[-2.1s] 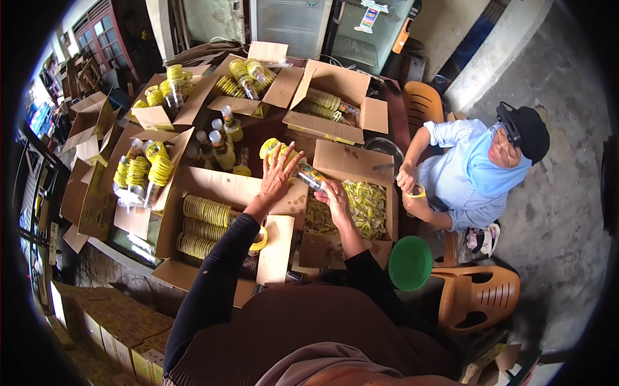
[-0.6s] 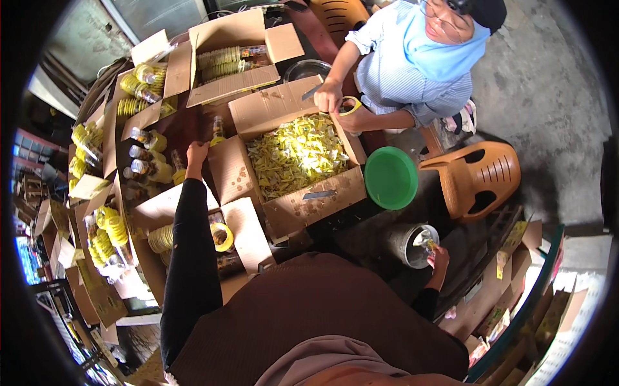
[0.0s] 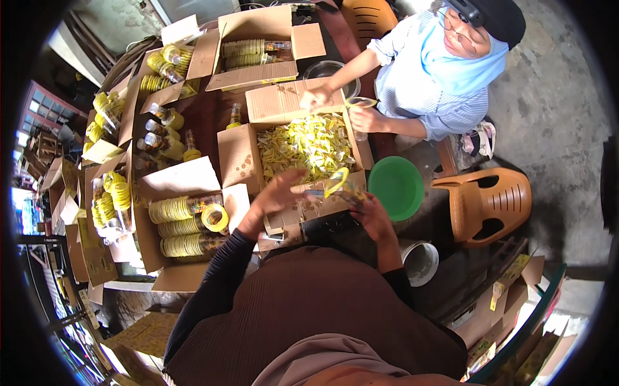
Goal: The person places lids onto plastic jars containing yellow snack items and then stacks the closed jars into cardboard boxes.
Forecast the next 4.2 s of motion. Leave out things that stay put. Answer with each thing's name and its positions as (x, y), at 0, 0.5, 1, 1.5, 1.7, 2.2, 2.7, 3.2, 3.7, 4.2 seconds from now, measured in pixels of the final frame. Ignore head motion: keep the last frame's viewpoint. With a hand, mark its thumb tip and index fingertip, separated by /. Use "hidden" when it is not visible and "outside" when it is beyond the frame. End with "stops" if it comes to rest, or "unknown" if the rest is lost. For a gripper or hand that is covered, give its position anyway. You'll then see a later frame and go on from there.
clear plastic cup stack with yellow rim: (343, 189) (262, 185) (238, 216) (238, 233) (242, 237) (231, 260) (239, 280) (237, 283) (247, 260) (259, 236)
small knife: (315, 193) (319, 193) (314, 192) (301, 198) (280, 194) (309, 205) (346, 184) (346, 188) (338, 184) (324, 194)
left hand: (303, 185)/(306, 169) (274, 186)/(263, 171) (251, 215)/(239, 205) (252, 228)/(235, 220) (257, 235)/(239, 226) (247, 258)/(230, 246) (256, 282)/(244, 271) (252, 285)/(238, 273) (263, 262)/(249, 250) (275, 239)/(265, 229)
right hand: (367, 198)/(362, 190) (324, 197)/(324, 187) (323, 192)/(323, 186) (307, 193)/(305, 191) (287, 191)/(285, 190) (319, 202)/(318, 200) (341, 193)/(343, 193) (344, 197)/(344, 197) (333, 190)/(334, 189) (333, 194)/(333, 193)

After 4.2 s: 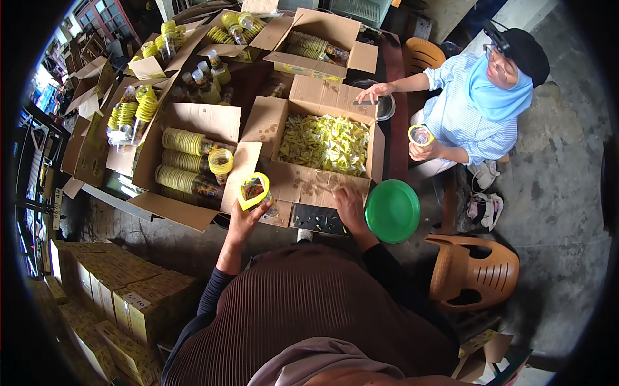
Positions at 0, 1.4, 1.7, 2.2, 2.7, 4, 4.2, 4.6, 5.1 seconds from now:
clear plastic cup stack with yellow rim: (254, 192) (285, 171) (305, 165) (318, 167) (321, 167) (314, 169) stops
small knife: (328, 189) (343, 178) (339, 168) (348, 175) (346, 174) (337, 174) (336, 171) stops
left hand: (268, 201)/(263, 189) (298, 183)/(290, 163) (309, 177)/(298, 146) (321, 171)/(315, 148) (327, 173)/(318, 153) (317, 185)/(319, 167) (315, 183)/(318, 167) (317, 183)/(322, 167) (319, 179)/(320, 162)
right hand: (336, 193)/(337, 192) (349, 181)/(350, 179) (349, 176)/(350, 169) (355, 184)/(350, 177) (355, 184)/(350, 177) (346, 178)/(341, 173) (344, 176)/(342, 171) (347, 173)/(343, 169) (347, 170)/(343, 166)

